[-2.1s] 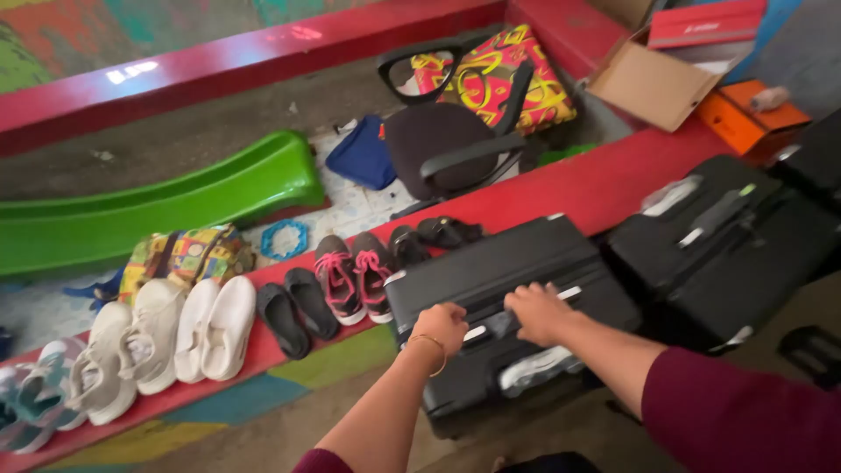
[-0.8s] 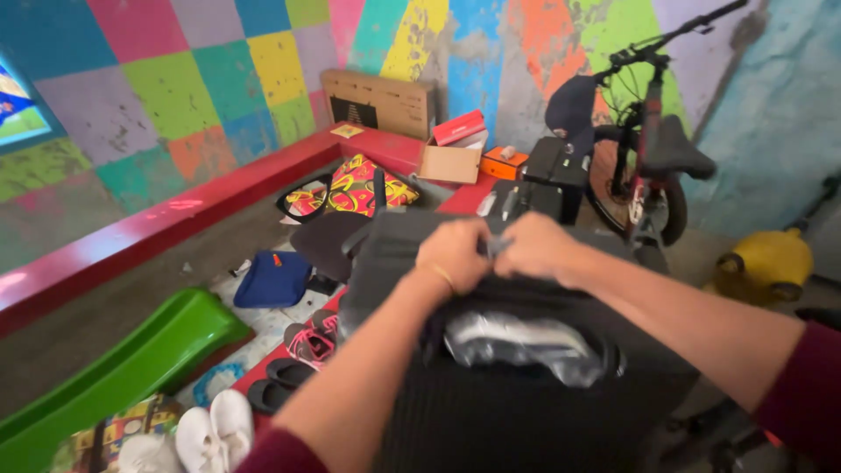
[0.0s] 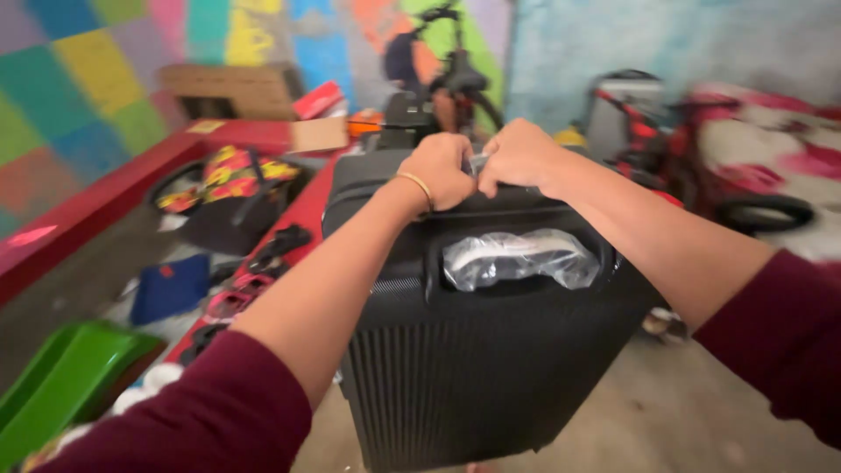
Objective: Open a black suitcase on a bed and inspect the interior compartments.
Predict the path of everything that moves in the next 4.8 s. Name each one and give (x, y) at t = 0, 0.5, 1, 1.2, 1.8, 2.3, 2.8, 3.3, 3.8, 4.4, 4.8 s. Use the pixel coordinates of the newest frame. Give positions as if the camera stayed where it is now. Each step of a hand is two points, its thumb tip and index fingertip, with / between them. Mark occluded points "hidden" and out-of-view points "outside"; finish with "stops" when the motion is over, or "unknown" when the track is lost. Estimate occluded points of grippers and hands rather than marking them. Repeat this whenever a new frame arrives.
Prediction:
large black hard-shell suitcase: (486, 322) (696, 449) outside outside outside outside outside outside outside outside outside
left hand: (472, 177)/(465, 165) (743, 276)/(738, 259) outside outside outside outside outside outside outside outside outside
right hand: (489, 191)/(493, 181) (764, 299)/(768, 289) outside outside outside outside outside outside outside outside outside

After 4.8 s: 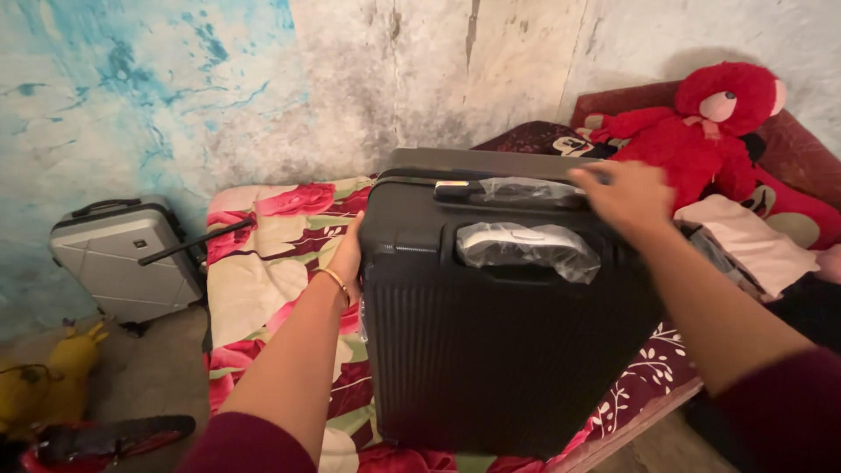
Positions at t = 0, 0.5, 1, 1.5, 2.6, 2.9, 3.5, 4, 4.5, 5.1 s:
large black hard-shell suitcase: (506, 309) (497, 298) (507, 292) (580, 290) (549, 304) (549, 308) (558, 295) (578, 293) (621, 288) (676, 278)
left hand: (361, 213)/(391, 227) (354, 208)/(388, 216) (359, 204)/(395, 216) (448, 206)/(411, 247) (380, 273)/(395, 283) (511, 195)/(495, 177) (537, 197)/(525, 170) (649, 180)/(594, 167) (668, 190)/(620, 170) (697, 213)/(628, 183)
right hand: (570, 178)/(587, 169) (621, 207)/(609, 223) (616, 199)/(606, 218) (573, 213)/(563, 181) (578, 198)/(585, 185) (526, 202)/(534, 177) (631, 188)/(617, 172) (669, 167)/(640, 169) (693, 164)/(661, 177) (709, 151)/(660, 175)

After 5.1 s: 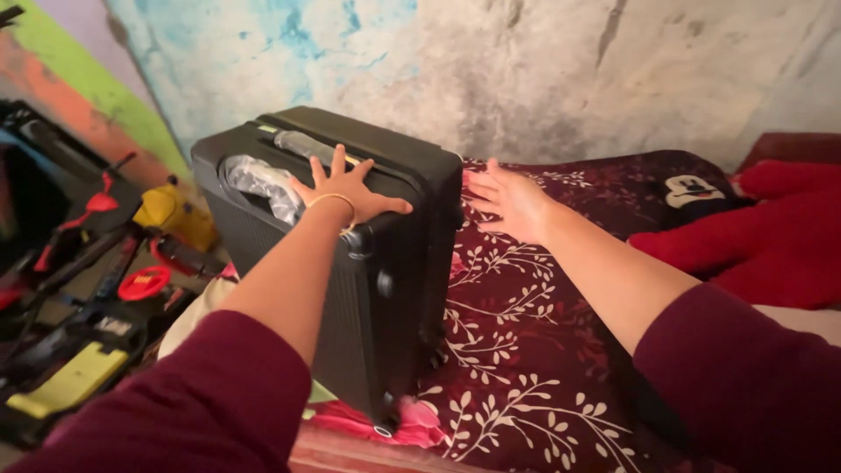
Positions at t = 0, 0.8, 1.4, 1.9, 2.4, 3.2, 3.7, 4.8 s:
large black hard-shell suitcase: (348, 263) (347, 252) (330, 248) (331, 242) (335, 242) (348, 238) (355, 234) (357, 235)
left hand: (408, 213)/(368, 159) (418, 204)/(386, 164) (335, 185)/(336, 163) (338, 215)/(335, 181) (345, 224)/(344, 176) (362, 207)/(364, 157) (366, 201)/(373, 151) (369, 198)/(385, 151)
right hand: (489, 159)/(467, 177) (418, 192)/(413, 173) (438, 191)/(433, 181) (447, 176)/(440, 172) (430, 194)/(460, 172) (416, 208)/(475, 193) (423, 212)/(480, 203) (440, 205)/(483, 200)

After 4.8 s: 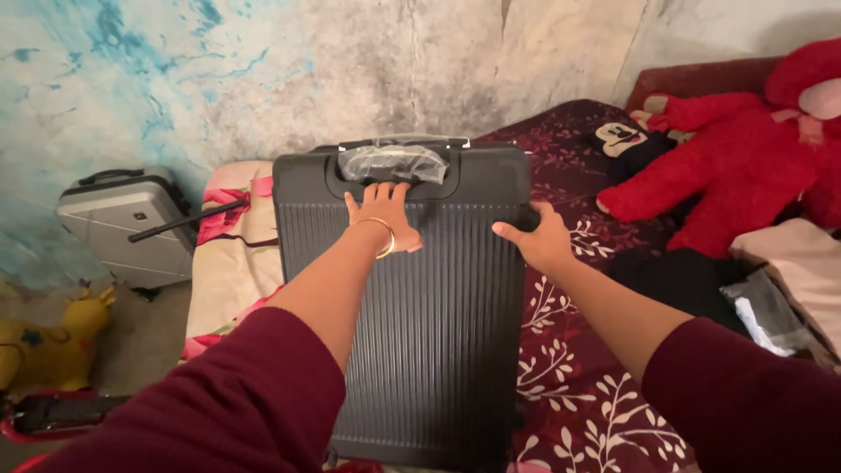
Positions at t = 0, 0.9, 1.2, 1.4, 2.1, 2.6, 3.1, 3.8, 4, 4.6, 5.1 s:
large black hard-shell suitcase: (405, 296) (410, 297) (414, 294) (416, 293) (409, 314) (407, 302) (415, 289) (418, 261) (425, 252) stops
left hand: (411, 248)/(403, 184) (417, 247)/(406, 182) (420, 244)/(411, 180) (422, 246)/(410, 182) (419, 262)/(408, 199) (343, 296)/(300, 268) (335, 319)/(286, 323) (377, 342)/(333, 334) (380, 339)/(339, 332) (416, 334)/(408, 353) (468, 345)/(461, 360)
right hand: (496, 228)/(532, 206) (510, 359)/(518, 340) (517, 412)/(535, 397) (506, 398)/(523, 379) (471, 168)/(507, 120) (442, 212)/(464, 163) (454, 175)/(470, 135) (504, 303)/(513, 271) (529, 361)/(540, 336) (524, 345)/(528, 353) (485, 330)/(490, 335)

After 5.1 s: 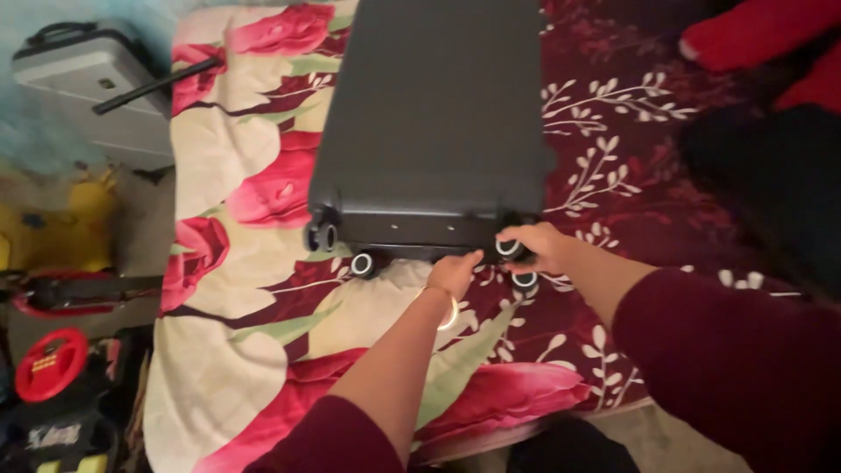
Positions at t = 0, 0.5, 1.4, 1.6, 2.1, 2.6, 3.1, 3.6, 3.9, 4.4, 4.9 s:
large black hard-shell suitcase: (434, 131) (444, 155) (450, 135) (459, 134) (470, 142) (482, 155) (482, 150) (458, 159) (465, 160) (448, 158) (450, 156)
left hand: (481, 252)/(473, 265) (515, 241)/(511, 265) (468, 263)/(471, 272) (460, 262)/(465, 269) (344, 210)/(327, 219) (397, 249)/(385, 253) (443, 290)/(442, 291) (486, 280)/(484, 285) (468, 282)/(473, 292) (491, 298)/(478, 295) (470, 292)/(469, 295)
right hand: (503, 235)/(509, 239) (514, 270)/(509, 270) (561, 259)/(570, 244) (562, 259)/(563, 254) (592, 263)/(588, 256) (574, 286)/(581, 288) (568, 286)/(566, 288) (528, 303)/(531, 311) (485, 291)/(485, 303) (487, 301)/(486, 299) (475, 252)/(483, 262)

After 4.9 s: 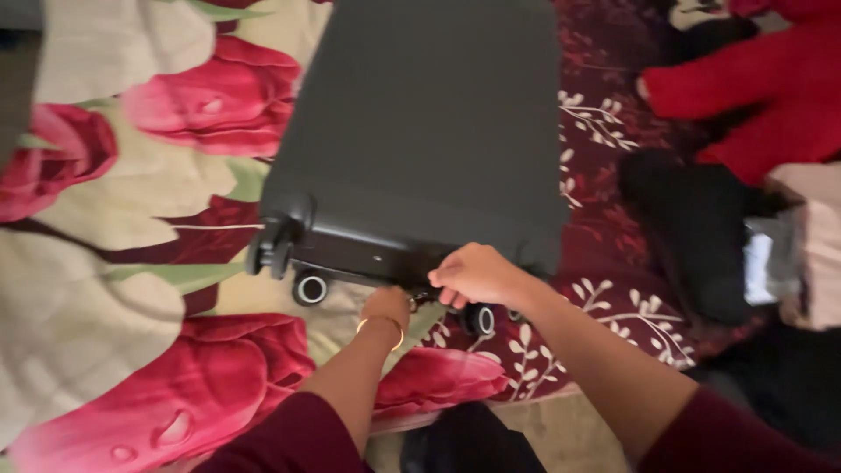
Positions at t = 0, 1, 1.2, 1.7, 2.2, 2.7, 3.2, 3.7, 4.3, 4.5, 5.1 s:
large black hard-shell suitcase: (420, 151) (441, 141) (438, 140) (449, 153) (494, 155) (550, 158) (586, 155) (593, 149) (602, 153) stops
left hand: (406, 302)/(402, 304) (317, 280)/(316, 277) (309, 285)/(310, 286) (355, 280)/(344, 282) (430, 287)/(425, 287) (483, 292)/(476, 288) (505, 250)/(495, 223) (519, 197)/(514, 191) (536, 197)/(529, 195) (537, 206)/(535, 204) (536, 243)/(531, 234)
right hand: (433, 275)/(438, 286) (260, 221)/(272, 204) (272, 214)/(288, 204) (352, 213)/(353, 204) (507, 228)/(496, 219) (591, 228)/(580, 220) (610, 218)/(610, 208) (627, 208)/(643, 155) (642, 208)/(656, 159) (644, 215)/(657, 166) (615, 231)/(638, 187)

